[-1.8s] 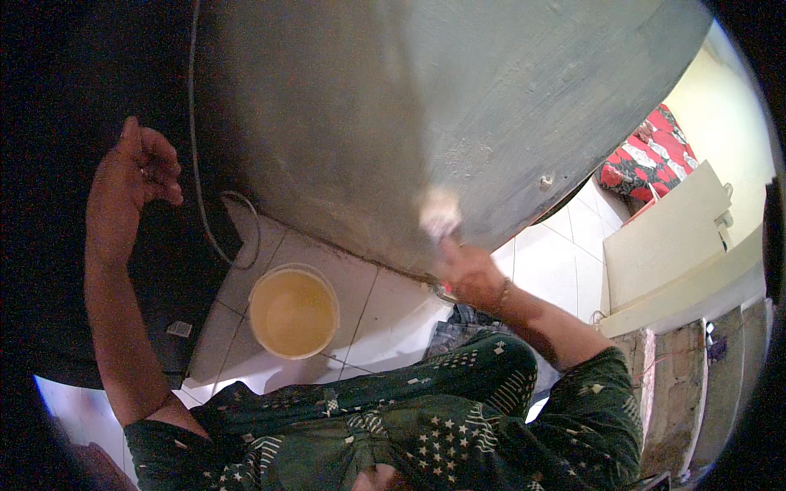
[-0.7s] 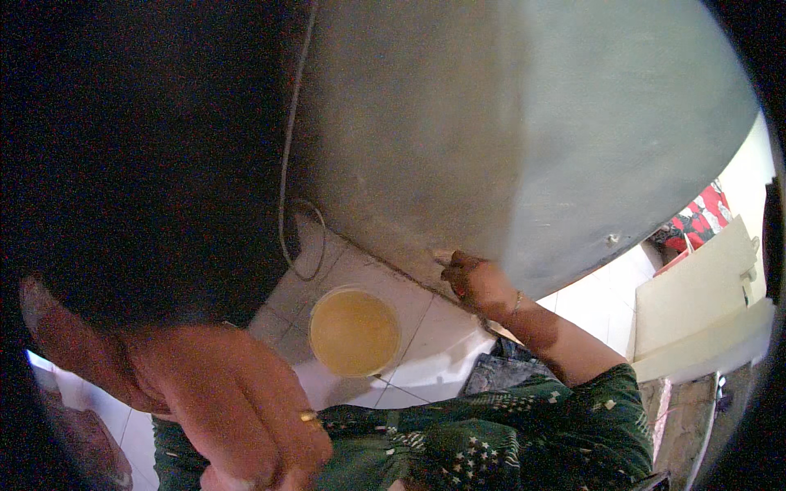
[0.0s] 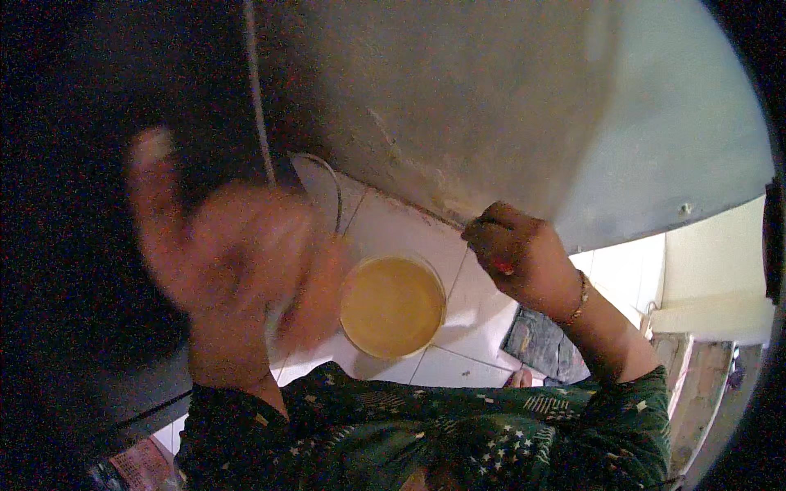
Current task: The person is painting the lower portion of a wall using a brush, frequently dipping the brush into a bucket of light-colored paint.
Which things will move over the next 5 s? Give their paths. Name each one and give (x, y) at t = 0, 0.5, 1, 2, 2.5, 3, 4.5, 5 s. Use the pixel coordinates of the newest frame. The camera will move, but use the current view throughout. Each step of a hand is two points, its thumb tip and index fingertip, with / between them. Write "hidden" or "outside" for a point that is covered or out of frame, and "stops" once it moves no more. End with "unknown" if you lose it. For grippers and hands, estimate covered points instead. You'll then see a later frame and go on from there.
paintbrush with red-tipped handle: (472, 228) (580, 235) (512, 271) (475, 288) (470, 295) (531, 278) hidden hidden
white plastic paint bucket: (392, 306) (392, 306) (390, 302) (494, 291) stops
left hand: (180, 153)/(252, 302) (397, 205)/(386, 205) (368, 227)/(370, 273) (391, 284)/(419, 310) (361, 287)/(383, 315) (372, 322)/(364, 335) (368, 284)/(358, 286) (358, 283)/(348, 285)
right hand: (487, 250)/(477, 239) (591, 264)/(594, 249) (535, 301)/(532, 279) (482, 292)/(475, 286) (475, 296)/(470, 288) (557, 240)/(547, 250) unknown

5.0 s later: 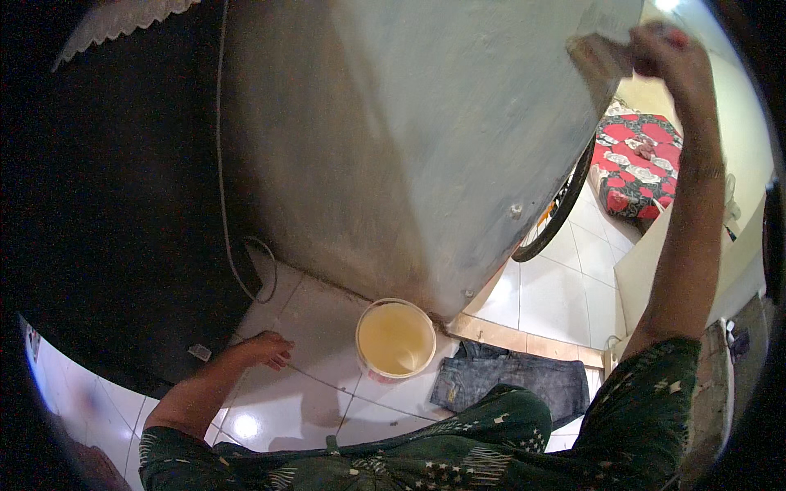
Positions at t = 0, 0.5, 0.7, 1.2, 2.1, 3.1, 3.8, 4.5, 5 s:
paintbrush with red-tipped handle: (618, 55) (613, 15) (548, 140) hidden hidden (408, 33) (366, 12) outside (300, 184)
left hand: (286, 349)/(282, 354) (291, 348)/(290, 348) (286, 350)/(284, 350) (296, 340)/(293, 344) (286, 329)/(283, 336) (290, 320)/(289, 329) (300, 315)/(299, 325) (292, 321)/(298, 322) (299, 302)/(298, 314)
right hand: (626, 33)/(626, 37) outside (556, 136)/(565, 132) outside outside (402, 39)/(414, 29) outside (328, 1)/(337, 2) (300, 183)/(302, 184)

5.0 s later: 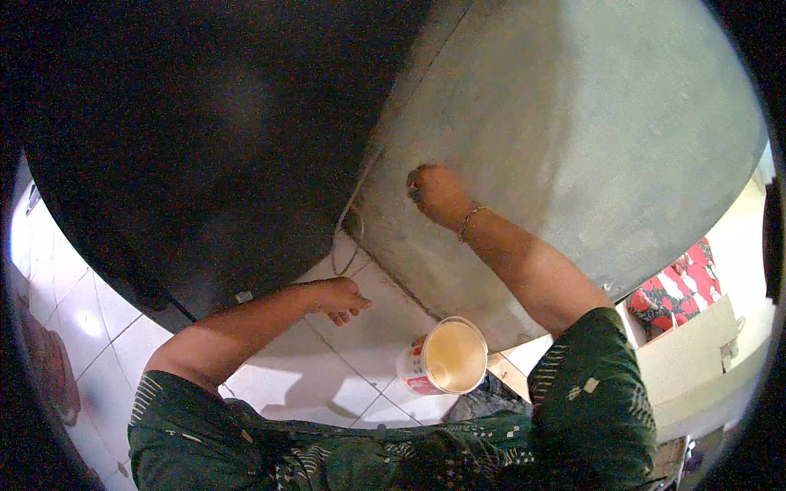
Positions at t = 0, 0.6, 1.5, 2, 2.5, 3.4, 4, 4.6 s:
paintbrush with red-tipped handle: (414, 188) (510, 39) (610, 119) (542, 136) (398, 242) (458, 376) (478, 380) (538, 359)
left hand: (369, 304)/(359, 308) (377, 312)/(365, 318) (375, 325)/(363, 343) (356, 333)/(351, 360) (359, 336)/(358, 367) (400, 340)/(423, 353) (403, 328)/(431, 351) (411, 328)/(429, 351)
right hand: (415, 188)/(415, 188) (484, 44)/(486, 45) (589, 148)/(594, 138) (535, 144)/(537, 136) (399, 263)/(402, 255) (450, 387)/(453, 379) (482, 385)/(481, 378) (580, 343)/(569, 339)

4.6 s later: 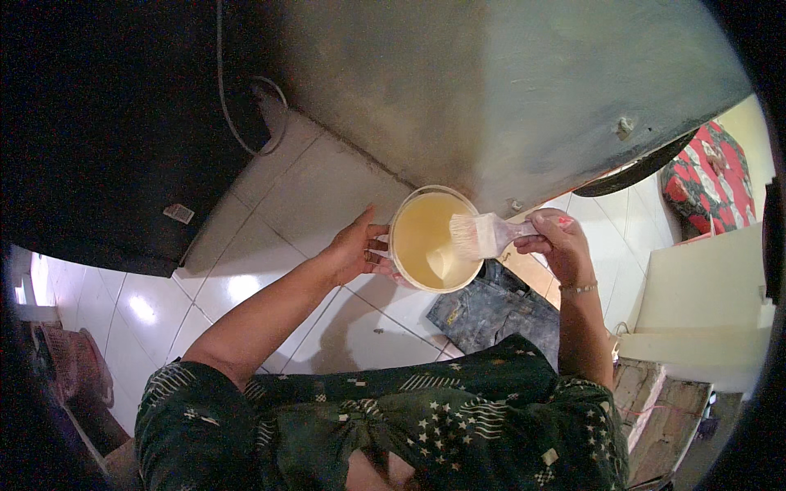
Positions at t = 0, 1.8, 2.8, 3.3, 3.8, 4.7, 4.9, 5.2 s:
paintbrush with red-tipped handle: (497, 233) (519, 232) (500, 239) (481, 247) (464, 245) (448, 221) (392, 180) (383, 172)
white plastic paint bucket: (436, 239) (409, 235) (370, 234) (375, 235) (374, 237) (339, 240) (327, 239) (327, 241)
left hand: (371, 206)/(396, 232) (345, 193)/(371, 224) (301, 178)/(327, 211) (303, 180)/(329, 210) (298, 186)/(329, 216) (250, 197)/(288, 221) (233, 197)/(276, 219) (219, 215)/(248, 239)
right hand: (540, 218)/(531, 215) (526, 260)/(524, 253) (490, 267)/(486, 252) (476, 275)/(470, 260) (464, 263)/(458, 250) (444, 240)/(442, 230) (398, 208)/(395, 199) (384, 198)/(380, 192)

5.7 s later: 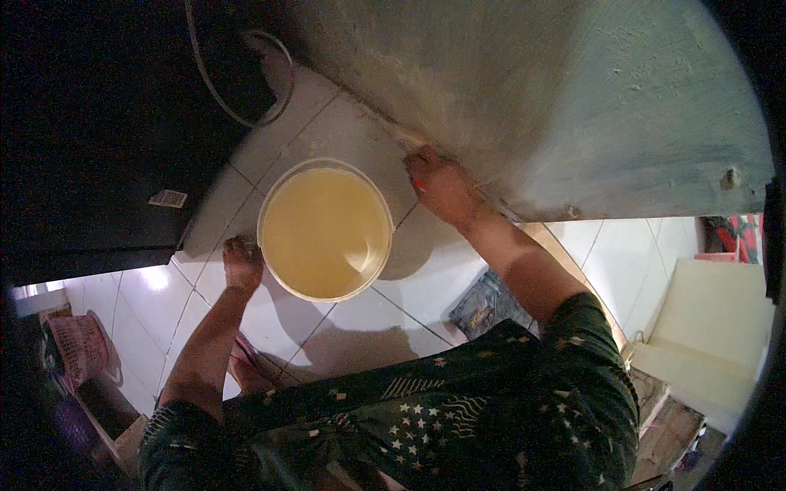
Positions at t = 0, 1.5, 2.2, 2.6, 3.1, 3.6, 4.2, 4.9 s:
paintbrush with red-tipped handle: (415, 150) (444, 173) (472, 195) (402, 143) (359, 111) (382, 141) (410, 130) (393, 68)
left hand: (260, 249)/(251, 239) (326, 339)/(301, 273) (322, 340)/(294, 269) (320, 333)/(288, 264) (326, 336)/(293, 272) (330, 335)/(289, 266) (327, 329)/(290, 261) (332, 323)/(294, 263)
right hand: (423, 177)/(418, 167) (446, 198)/(441, 184) (465, 207)/(463, 194) (413, 171)/(408, 162) (367, 126)/(363, 117) (390, 149)/(382, 134) (413, 138)/(408, 129) (372, 77)/(366, 64)

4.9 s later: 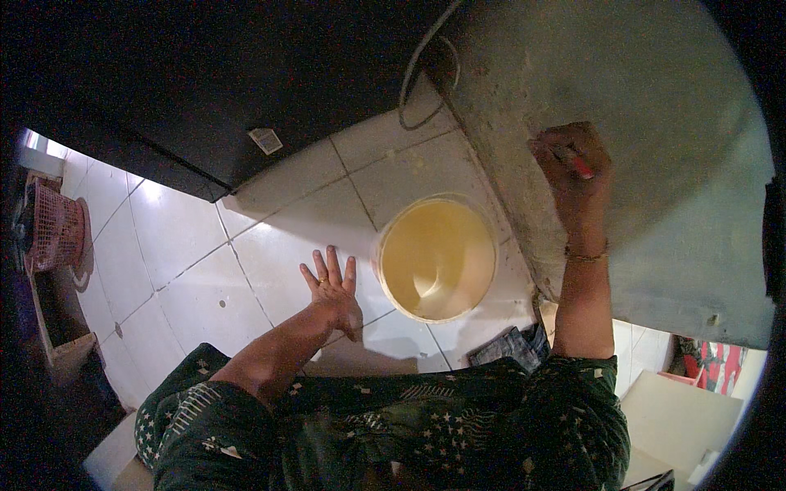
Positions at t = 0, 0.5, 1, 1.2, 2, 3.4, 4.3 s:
paintbrush with red-tipped handle: (559, 150) (490, 137) (493, 121) (481, 138) (522, 257) (551, 322) (556, 326)
right hand: (539, 146)/(541, 135) (490, 143)/(486, 134) (485, 130)/(485, 122) (485, 143)/(486, 138) (526, 258)/(525, 248) (554, 328)/(558, 319) (561, 337)/(562, 328)

